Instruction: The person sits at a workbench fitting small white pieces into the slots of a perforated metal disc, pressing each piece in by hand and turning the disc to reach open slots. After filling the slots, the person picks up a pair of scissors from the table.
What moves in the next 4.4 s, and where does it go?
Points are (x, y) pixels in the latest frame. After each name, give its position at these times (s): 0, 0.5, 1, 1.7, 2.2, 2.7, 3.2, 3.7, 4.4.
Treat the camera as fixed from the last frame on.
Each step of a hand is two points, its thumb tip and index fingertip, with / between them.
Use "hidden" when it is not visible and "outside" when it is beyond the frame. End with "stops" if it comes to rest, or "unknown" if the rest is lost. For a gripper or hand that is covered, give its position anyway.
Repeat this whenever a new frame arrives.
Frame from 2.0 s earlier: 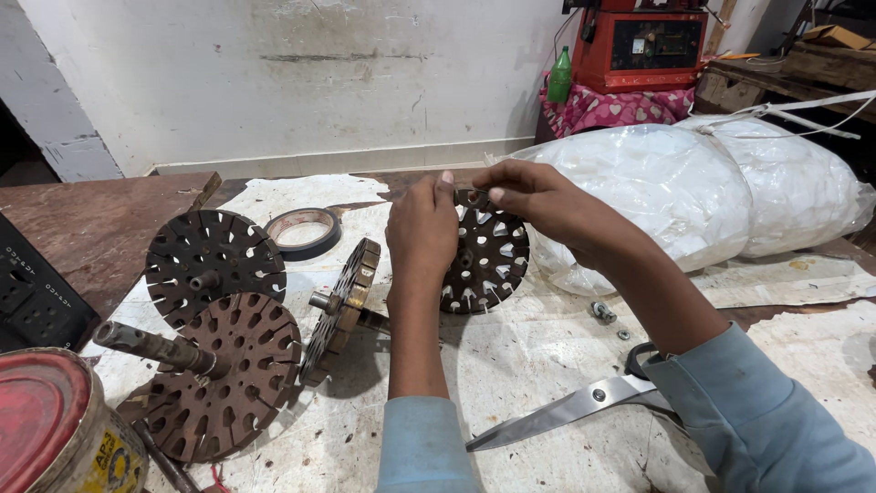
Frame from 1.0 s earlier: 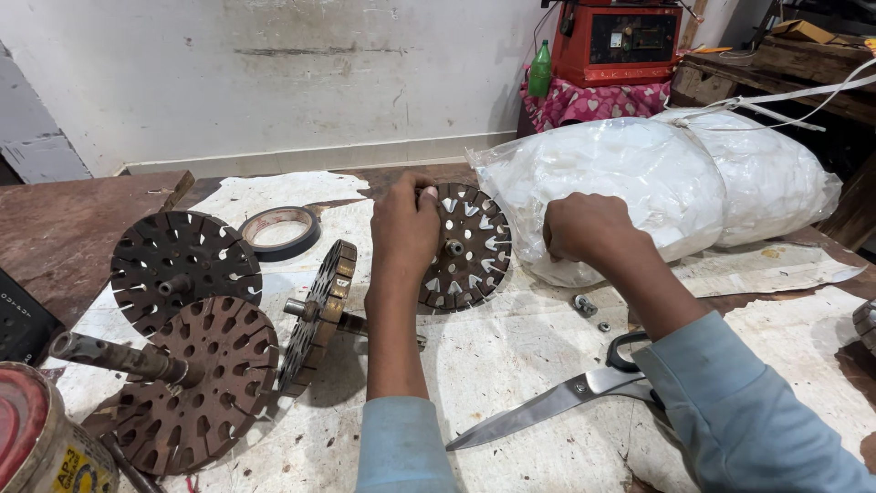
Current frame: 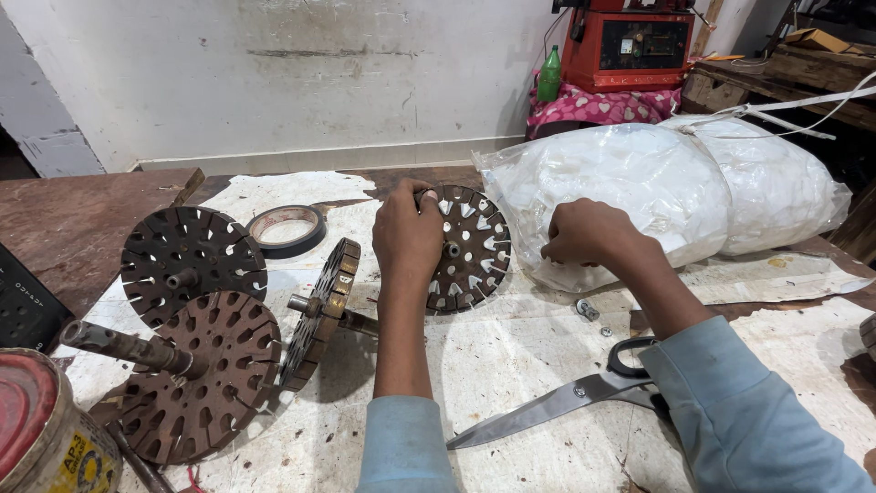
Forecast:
small white insulation piece: hidden hidden (522, 206) (483, 185) (471, 179) (464, 188) (488, 184) (448, 178) (488, 187)
left hand: (428, 193)/(426, 193) (430, 193)/(426, 191) (464, 184)/(457, 166) (508, 186)/(496, 191) (493, 180)/(484, 187) (505, 193)/(470, 204) (505, 188)/(492, 194) (473, 170)/(470, 188) (478, 180)/(476, 177)
right hand: (556, 258)/(559, 250) (556, 233)/(572, 248) (540, 192)/(557, 215) (515, 192)/(515, 205) (546, 211)/(555, 219) (567, 305)/(557, 306) (511, 193)/(501, 194) (514, 205)/(519, 218) (490, 199)/(484, 195)

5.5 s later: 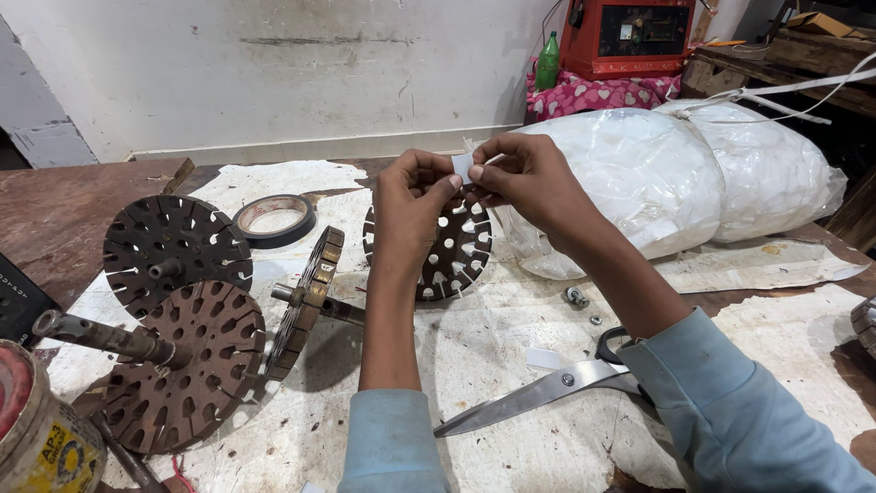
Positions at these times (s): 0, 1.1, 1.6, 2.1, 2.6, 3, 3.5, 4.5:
slotted metal disc with white inserts: (427, 242) (427, 242) (427, 242) (427, 242) (428, 237) (451, 244) stops
small white insulation piece: (461, 167) (450, 159) (448, 167) (465, 154) (462, 188) (464, 183) (465, 183) (472, 182)
left hand: (459, 177)/(454, 167) (444, 155)/(444, 149) (444, 153)/(448, 159) (462, 151)/(471, 151) (429, 178)/(415, 158) (451, 182)/(464, 176) (455, 179)/(459, 176) (463, 184)/(471, 176)
right hand: (474, 168)/(472, 170) (455, 173)/(453, 150) (454, 179)/(452, 166) (474, 156)/(470, 152) (470, 184)/(470, 184) (471, 178)/(472, 180) (475, 179)/(479, 178) (479, 182)/(481, 183)

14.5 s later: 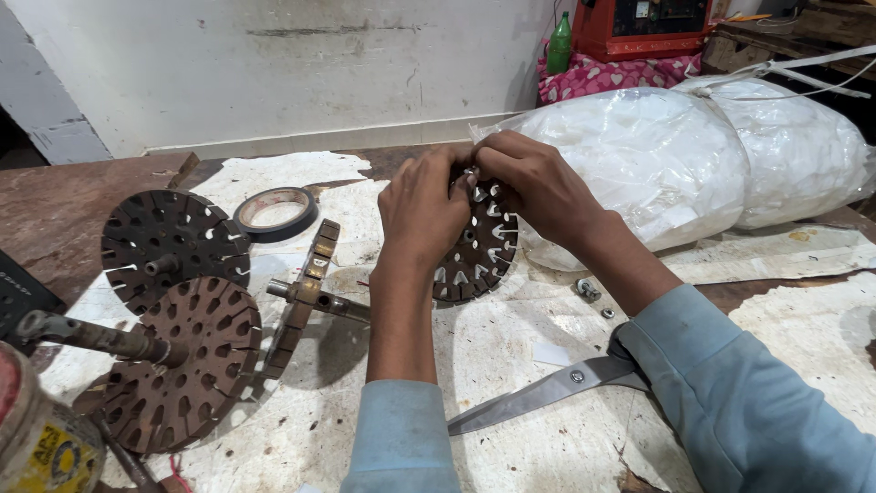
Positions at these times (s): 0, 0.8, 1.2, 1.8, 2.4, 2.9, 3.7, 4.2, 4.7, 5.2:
small white insulation piece: (472, 171) (483, 166) (483, 165) (474, 169) (467, 167) (462, 172) (458, 171) (456, 169) (455, 167) (478, 166)
left hand: (468, 178)/(461, 165) (481, 177)/(469, 163) (481, 179)/(468, 165) (471, 178)/(460, 165) (459, 170)/(456, 166) (442, 163)/(449, 167) (463, 182)/(448, 168) (461, 176)/(442, 170) (466, 174)/(437, 176) (461, 166)/(423, 160)
right hand: (488, 180)/(486, 167) (481, 165)/(478, 158) (484, 161)/(482, 169) (477, 170)/(467, 174) (467, 172)/(465, 174) (475, 171)/(461, 169) (474, 180)/(467, 195) (472, 176)/(471, 200) (474, 176)/(471, 196) (491, 182)/(482, 167)

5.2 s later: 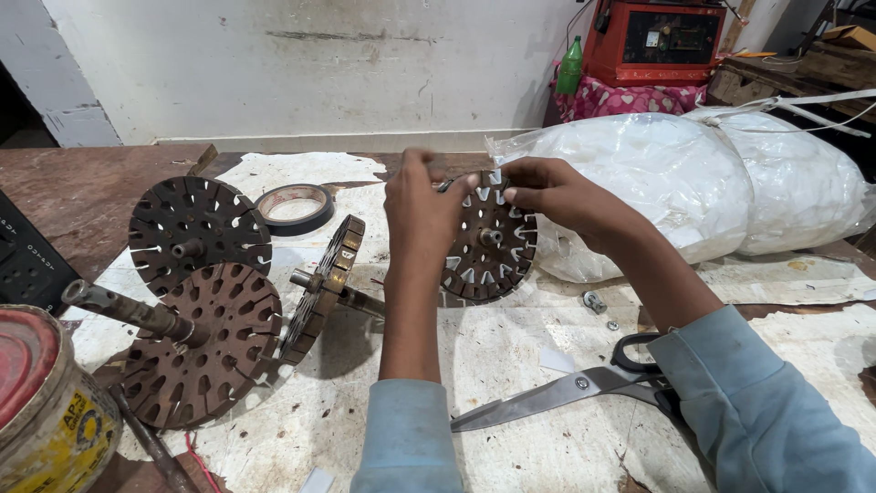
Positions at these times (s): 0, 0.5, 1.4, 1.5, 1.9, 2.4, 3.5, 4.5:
slotted metal disc with white inserts: (479, 238) (464, 210) (448, 221) (447, 222) (439, 218) (437, 214) (434, 218) (444, 212)
small white insulation piece: (494, 178) (510, 176) (495, 202) (495, 202) (488, 193) (481, 182) (467, 179) (492, 177)
left hand: (479, 176)/(442, 168) (487, 168)/(465, 182) (490, 223)/(478, 192) (484, 218)/(477, 196) (470, 200)/(468, 199) (477, 196)/(462, 189) (447, 156)/(438, 169) (480, 198)/(451, 182)
right hand: (506, 194)/(497, 179) (484, 210)/(487, 187) (484, 230)/(489, 206) (484, 230)/(488, 206) (479, 217)/(479, 191) (478, 214)/(469, 180) (474, 193)/(465, 168) (493, 188)/(484, 193)

